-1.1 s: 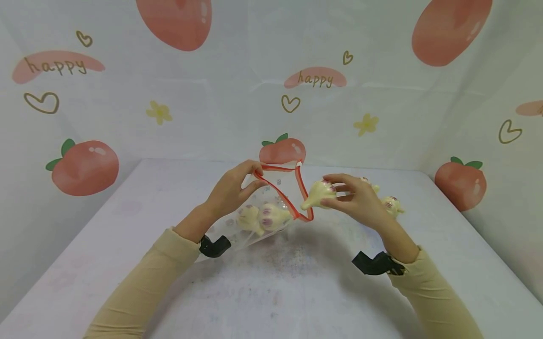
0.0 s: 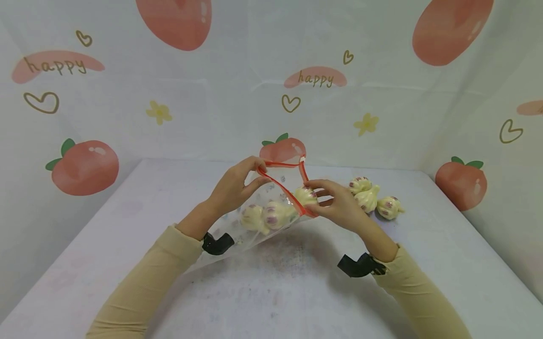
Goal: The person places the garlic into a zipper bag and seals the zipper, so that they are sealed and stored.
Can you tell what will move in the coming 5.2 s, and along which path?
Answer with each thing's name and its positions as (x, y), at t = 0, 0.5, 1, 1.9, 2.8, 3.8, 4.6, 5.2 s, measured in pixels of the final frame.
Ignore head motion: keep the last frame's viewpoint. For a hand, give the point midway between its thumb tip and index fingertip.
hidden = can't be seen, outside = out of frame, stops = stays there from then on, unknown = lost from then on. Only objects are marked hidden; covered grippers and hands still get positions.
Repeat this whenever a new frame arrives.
garlic bulb: (305, 200) (297, 208) (294, 209) (293, 210) (291, 210) stops
garlic bulb: (275, 215) (272, 220) (271, 220) (269, 220) stops
garlic bulb: (253, 218) (250, 221) (249, 222) (247, 222) stops
right hand: (303, 197) (302, 201) (304, 201) (325, 196) (355, 188) (370, 189) (360, 197) (360, 196)

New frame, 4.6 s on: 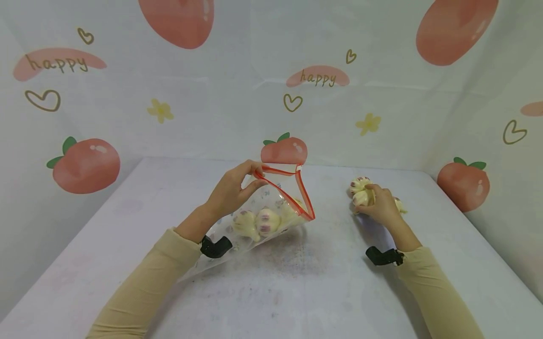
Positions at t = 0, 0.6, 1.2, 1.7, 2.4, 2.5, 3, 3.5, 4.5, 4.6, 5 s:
garlic bulb: (363, 199) (363, 197) (365, 190) (364, 187) (357, 185) (355, 185) (346, 184) (337, 185) (323, 191) (321, 193) (316, 196)
right hand: (361, 197) (361, 196) (366, 190) (365, 186) (356, 182) (355, 182) (345, 183) (336, 185) (321, 192) (319, 194) (314, 197)

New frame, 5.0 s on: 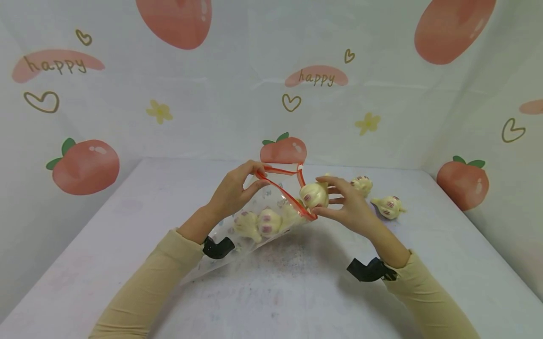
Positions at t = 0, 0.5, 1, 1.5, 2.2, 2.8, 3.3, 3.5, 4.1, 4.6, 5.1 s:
clear zipper bag with red zip: (263, 213) (263, 214) (261, 214) (259, 214) (257, 212) (256, 209) (256, 206) stops
garlic bulb: (290, 213) (288, 214) (284, 215) (279, 219) (269, 220) (264, 220) (264, 217) stops
garlic bulb: (314, 196) (309, 199) (305, 204) (298, 207) (286, 210) stops
garlic bulb: (269, 222) (267, 223) (261, 225) (256, 225) (247, 224) (243, 224) stops
garlic bulb: (246, 225) (245, 225) (239, 225) (234, 224) (228, 224) (226, 224) (224, 221) stops
left hand: (263, 182) (264, 181) (265, 182) (267, 182) (266, 177) (264, 170) (258, 165) (255, 163) (250, 161) stops
right hand: (313, 197) (309, 199) (308, 197) (302, 203) (296, 203) (294, 202) (299, 196) (307, 192) (325, 188) (347, 181) (373, 178)

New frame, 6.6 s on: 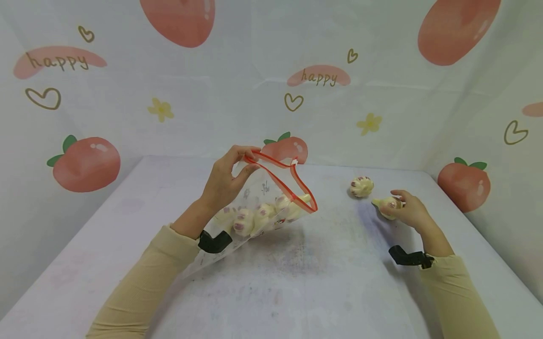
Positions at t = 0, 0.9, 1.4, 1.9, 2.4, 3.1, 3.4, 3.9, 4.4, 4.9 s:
garlic bulb: (389, 207) (388, 205) (386, 196) (381, 190) (377, 187) (368, 186) (364, 186) (358, 185) (348, 184) (343, 182)
right hand: (386, 201) (385, 201) (382, 193) (376, 186) (374, 183) (367, 182) (363, 183) (359, 183) (349, 183) (345, 183)

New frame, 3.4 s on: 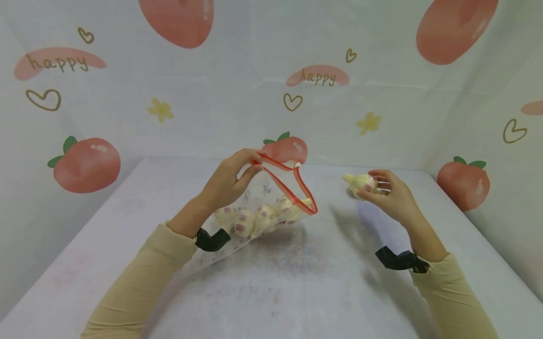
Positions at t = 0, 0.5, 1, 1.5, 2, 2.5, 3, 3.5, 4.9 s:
garlic bulb: (363, 186) (357, 184) (347, 183) (342, 181) (335, 182) (323, 185) (315, 186) (308, 188) (294, 186)
right hand: (363, 183) (358, 183) (349, 182) (345, 182) (339, 182) (328, 186) (319, 188) (312, 188) (297, 188)

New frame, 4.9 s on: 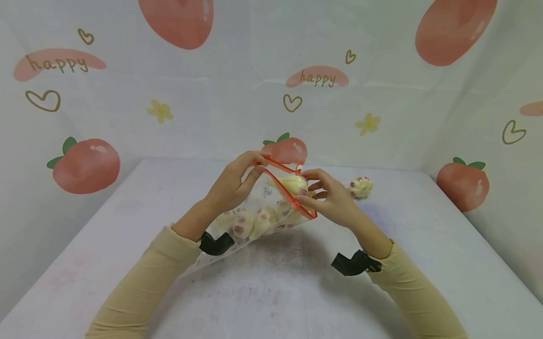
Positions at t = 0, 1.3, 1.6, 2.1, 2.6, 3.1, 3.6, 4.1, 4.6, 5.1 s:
garlic bulb: (294, 187) (254, 201) stops
right hand: (297, 189) (294, 194) (298, 194) (311, 192) (325, 188) (344, 184) (364, 179) (370, 179) (367, 180) (363, 181)

